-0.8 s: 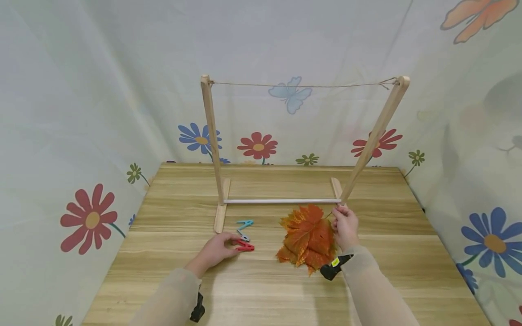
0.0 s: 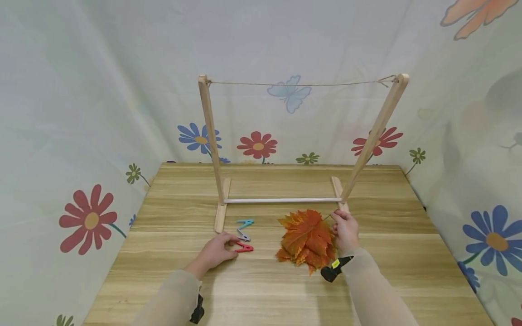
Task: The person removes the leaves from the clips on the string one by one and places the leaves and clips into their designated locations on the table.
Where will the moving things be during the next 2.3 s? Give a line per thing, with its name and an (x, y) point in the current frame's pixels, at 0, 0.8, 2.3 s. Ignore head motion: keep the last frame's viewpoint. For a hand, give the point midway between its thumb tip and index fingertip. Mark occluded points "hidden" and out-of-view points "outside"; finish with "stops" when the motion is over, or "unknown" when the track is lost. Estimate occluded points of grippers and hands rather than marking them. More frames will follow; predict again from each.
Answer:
left hand: (233, 245) (233, 241) (228, 214)
right hand: (324, 210) (326, 214) (339, 207)

